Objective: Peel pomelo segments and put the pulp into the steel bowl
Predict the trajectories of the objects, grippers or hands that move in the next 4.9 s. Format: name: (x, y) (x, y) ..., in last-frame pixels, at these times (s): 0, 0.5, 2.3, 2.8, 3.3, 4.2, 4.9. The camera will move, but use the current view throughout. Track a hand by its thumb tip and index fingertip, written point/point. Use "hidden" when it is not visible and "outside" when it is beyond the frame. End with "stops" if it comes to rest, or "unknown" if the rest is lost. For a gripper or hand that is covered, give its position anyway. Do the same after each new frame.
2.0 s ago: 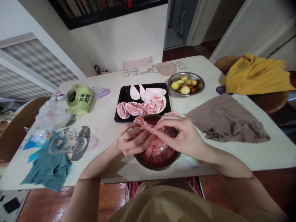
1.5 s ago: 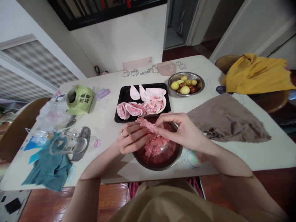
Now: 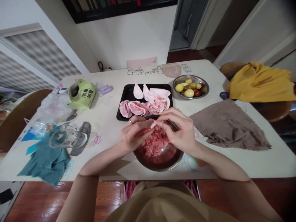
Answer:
pink pomelo segment: (148, 126) (144, 124) (152, 128) (152, 126) (152, 128) (152, 125) (155, 128)
pale pomelo membrane scrap: (156, 124) (158, 134) (163, 102) hidden hidden hidden hidden
left hand: (154, 129)/(152, 125) (150, 137)/(150, 139) (152, 143)/(153, 146) (148, 136)/(150, 139) (149, 133)/(143, 129) (156, 133)/(154, 114) (161, 137)/(159, 118)
right hand: (159, 121)/(157, 124) (158, 131)/(153, 130) (165, 101)/(160, 98) (155, 122)/(146, 114) (157, 126)/(153, 125) (159, 129)/(158, 128) (162, 129)/(157, 129)

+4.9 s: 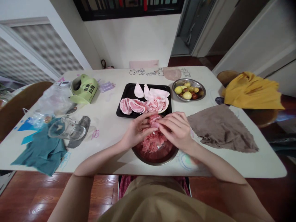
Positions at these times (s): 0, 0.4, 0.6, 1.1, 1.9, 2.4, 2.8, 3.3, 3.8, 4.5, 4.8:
pink pomelo segment: (154, 123) (152, 123) (153, 122) (153, 123) (153, 124) (153, 125) (152, 125) (149, 129) (148, 131) (153, 129) (154, 132)
pale pink pomelo membrane piece: hidden hidden hidden hidden hidden hidden hidden (156, 132) (164, 131) (163, 118) (162, 119)
left hand: (159, 132)/(158, 114) (155, 127)/(156, 118) (156, 128)/(155, 118) (156, 129)/(156, 118) (158, 133)/(155, 115) (158, 130)/(155, 118) (157, 129)/(154, 117) (155, 132)/(157, 124) (156, 136)/(156, 127) (158, 134)/(159, 130) (159, 139)/(161, 131)
right hand: (160, 124)/(155, 124) (159, 124)/(156, 125) (159, 122)/(158, 123) (161, 128)/(155, 126) (163, 130)/(157, 126) (163, 126)/(158, 125) (164, 126)/(161, 125) (162, 138)/(154, 134) (173, 129)/(167, 124) (169, 114)/(164, 113) (166, 115)/(163, 114)

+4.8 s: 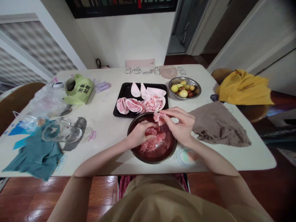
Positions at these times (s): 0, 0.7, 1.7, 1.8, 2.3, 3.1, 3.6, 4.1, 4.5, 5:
pink pomelo segment: (152, 131) (147, 130) (151, 126) (151, 125) (148, 127) (150, 126) (149, 125) hidden hidden hidden
pale pink pomelo membrane piece: (159, 118) (155, 131) (159, 116) (158, 116) (157, 118) (160, 106) (156, 102) (149, 114) (150, 114) (153, 116)
left hand: (157, 138)/(158, 129) (154, 132)/(157, 125) (156, 129)/(154, 122) (156, 129)/(153, 120) (159, 135)/(153, 127) (157, 129)/(154, 122) (155, 125)/(154, 121) (150, 118)/(150, 115) (151, 119)/(152, 117) (153, 122)/(153, 122)
right hand: (163, 114)/(159, 113) (164, 139)/(155, 135) (165, 113)/(162, 114) (164, 113)/(161, 113) (165, 114)/(160, 114) (163, 105)/(162, 104) (158, 101)/(158, 100) (152, 111)/(149, 111) (154, 112)/(149, 113) (159, 117)/(150, 117)

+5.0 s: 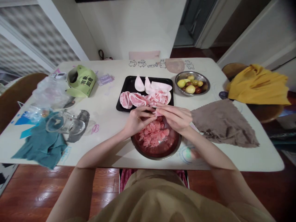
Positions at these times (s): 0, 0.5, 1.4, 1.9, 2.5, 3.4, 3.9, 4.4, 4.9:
pale pink pomelo membrane piece: (158, 112) (161, 95) hidden hidden hidden hidden hidden hidden hidden
left hand: (157, 118)/(158, 118) (152, 117)/(154, 116) (151, 118)/(153, 117) (149, 122)/(151, 121) (146, 128)/(154, 129) (150, 127)/(152, 130) (149, 131)/(149, 136) (159, 128)/(157, 125) (159, 129)/(159, 129)
right hand: (164, 113)/(155, 112) (167, 95)/(162, 92) (169, 96)/(163, 91) (161, 115)/(157, 114) (167, 128)/(162, 131) (166, 122)/(165, 126) (163, 122)/(163, 126) (163, 125)/(162, 127) (163, 126)/(162, 130)

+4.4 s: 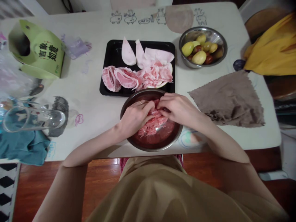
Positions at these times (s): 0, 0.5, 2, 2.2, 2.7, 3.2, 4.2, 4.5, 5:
pink pomelo pulp chunk: (154, 111) (153, 114) (147, 112) (145, 112) (149, 111) (145, 105) (145, 108) (146, 110) (148, 110)
left hand: (155, 115)/(152, 112) (155, 116)/(156, 117) (150, 112)/(152, 111) (150, 112)/(152, 109) (153, 114)/(155, 110) (149, 107)/(147, 100) (147, 110)/(145, 103) (148, 113)/(145, 109) (145, 112)/(148, 108)
right hand: (160, 110)/(159, 112) (160, 113)/(159, 117) (159, 70)/(158, 74) (160, 73)/(156, 76) (165, 86)/(159, 86) (156, 106)/(154, 107) (153, 109)/(154, 110) (153, 110)/(154, 113) (153, 109)/(153, 113)

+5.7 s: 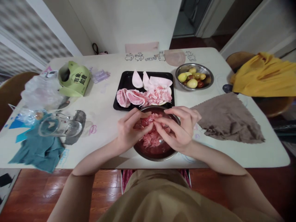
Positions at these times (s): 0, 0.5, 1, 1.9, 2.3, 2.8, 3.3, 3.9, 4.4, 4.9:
pink pomelo pulp chunk: (150, 120) (151, 122) (150, 125) (146, 115) (145, 117) (146, 120) (146, 119) (147, 121) stops
left hand: (152, 121)/(149, 118) (152, 122)/(152, 119) (149, 120)/(151, 118) (153, 118)/(149, 111) (149, 117)/(148, 112) (152, 120)/(152, 115) (151, 120)/(150, 115) (151, 121)/(153, 117) (149, 118)/(152, 114) (153, 123)/(155, 118)
right hand: (158, 121)/(157, 120) (158, 120)/(156, 122) (156, 123)/(155, 124) (157, 104)/(154, 104) (153, 115)/(152, 116) (155, 116)/(155, 119) (155, 116)/(154, 119) (156, 114)/(158, 120) (162, 108)/(162, 111) (165, 91)/(159, 93)

